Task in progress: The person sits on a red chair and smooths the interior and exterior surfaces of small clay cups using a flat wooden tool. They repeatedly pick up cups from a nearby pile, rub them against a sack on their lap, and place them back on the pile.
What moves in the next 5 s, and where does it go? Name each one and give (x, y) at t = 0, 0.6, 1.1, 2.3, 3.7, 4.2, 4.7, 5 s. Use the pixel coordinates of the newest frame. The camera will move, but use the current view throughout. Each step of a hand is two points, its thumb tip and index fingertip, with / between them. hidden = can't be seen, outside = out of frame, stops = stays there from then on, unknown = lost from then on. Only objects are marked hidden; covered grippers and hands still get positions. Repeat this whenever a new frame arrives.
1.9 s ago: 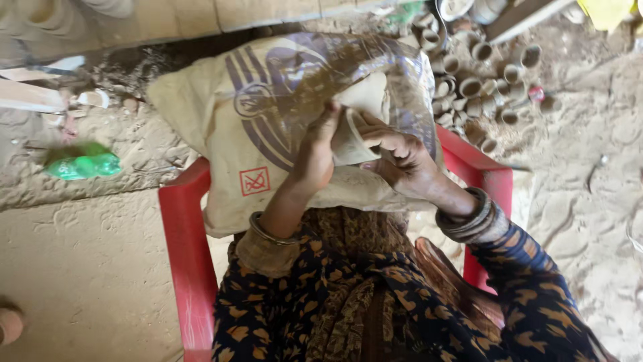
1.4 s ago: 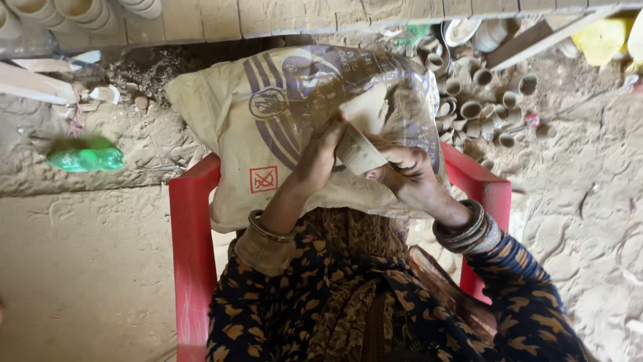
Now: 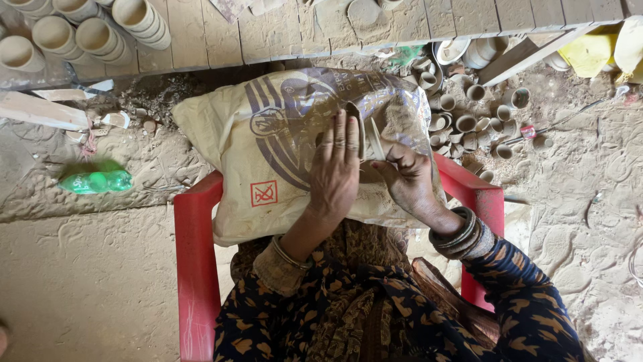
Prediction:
small clay cup: (370, 141) (367, 144) (360, 144) (353, 164) (407, 158) (402, 156) (399, 158) (416, 160)
flat beige smoothing tool: (352, 115) (349, 120) (334, 151) (343, 119) (368, 148) (405, 173) (386, 188) (404, 180)
left hand: (353, 152)/(351, 126) (349, 150)/(344, 125) (330, 164)/(333, 170) (327, 140)/(346, 134) (400, 177)/(409, 157) (401, 177)/(407, 162) (417, 187)/(416, 172) (409, 190)/(409, 172)
right hand: (374, 161)/(370, 150) (373, 162)/(371, 158) (370, 166)/(365, 148) (373, 175)/(386, 135) (422, 127)/(395, 128) (402, 143)/(393, 132) (393, 150)/(394, 135) (432, 147)/(410, 141)

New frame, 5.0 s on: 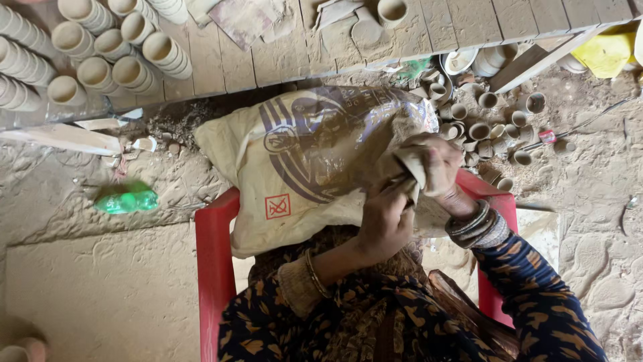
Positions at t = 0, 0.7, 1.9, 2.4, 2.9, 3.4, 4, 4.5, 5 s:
small clay cup: (413, 166) (399, 169) (407, 165) (400, 154) (434, 133) (427, 126) (401, 140) (423, 150) (406, 153)
flat beige smoothing tool: (404, 186) (376, 190) (375, 174) (392, 170) (324, 125) (314, 144) (329, 147) (331, 145) (333, 162)
left hand: (409, 196)/(408, 178) (413, 194)/(408, 177) (403, 183)/(402, 170) (406, 175)/(407, 161) (328, 132)/(322, 115) (313, 141)/(318, 116) (321, 152)/(326, 135) (322, 162)/(335, 149) (327, 169)/(330, 162)
right hand: (427, 153)/(407, 148) (397, 161)/(390, 150) (415, 140)/(398, 140) (412, 155)/(401, 139) (468, 122)/(446, 113) (405, 142)/(421, 121) (425, 129)/(405, 125) (442, 119)/(407, 128) (430, 122)/(399, 127)

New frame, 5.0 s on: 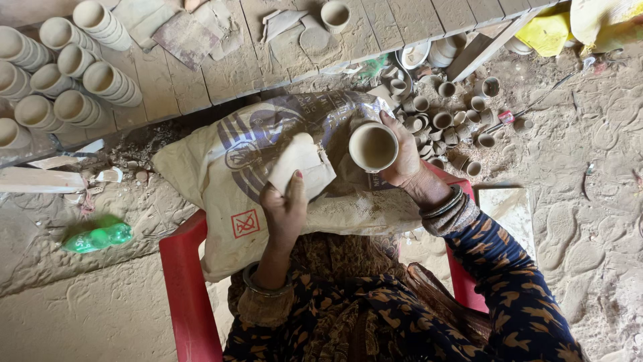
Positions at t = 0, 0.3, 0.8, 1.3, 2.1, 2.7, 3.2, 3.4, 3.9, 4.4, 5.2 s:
small clay cup: (373, 147) (363, 147) (365, 160) (373, 152) hidden hidden hidden hidden hidden (344, 172) (330, 169)
flat beige smoothing tool: (302, 167) (318, 171) (357, 179) (346, 171) (328, 173) (350, 198) (350, 188) (357, 207) (345, 179) (339, 192) (340, 160)
left hand: (298, 175)/(300, 168) (337, 175)/(334, 159) (358, 190)/(364, 176) (334, 183)/(339, 170) (326, 163)/(335, 140) (371, 222)/(385, 194) (351, 187)/(359, 166) (381, 223)/(389, 187) (345, 170)/(349, 141) (332, 154)/(346, 141) (344, 152)/(345, 127)
right hand: (390, 113)/(362, 122) (381, 120)/(354, 129) (368, 141)/(357, 136) (383, 130)/(367, 131) (350, 176)/(346, 169) (353, 183)/(345, 183) (362, 182)/(350, 173) (362, 188)/(346, 192) (356, 177)/(347, 176) (343, 184)/(347, 153) (341, 167)/(328, 155)

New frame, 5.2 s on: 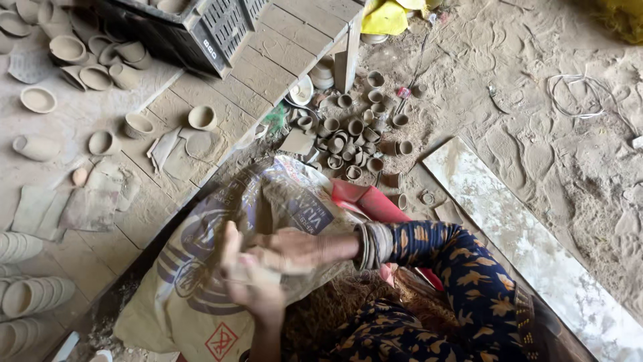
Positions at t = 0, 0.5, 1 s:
small clay cup: (256, 263) (266, 293) (288, 219)
flat beige smoothing tool: (244, 263) (257, 265) (217, 297)
left hand: (242, 255)/(231, 234) (222, 252)/(235, 235) (185, 295)/(192, 268)
right hand: (260, 259)/(251, 251) (266, 309)/(262, 288) (281, 188)/(266, 212)

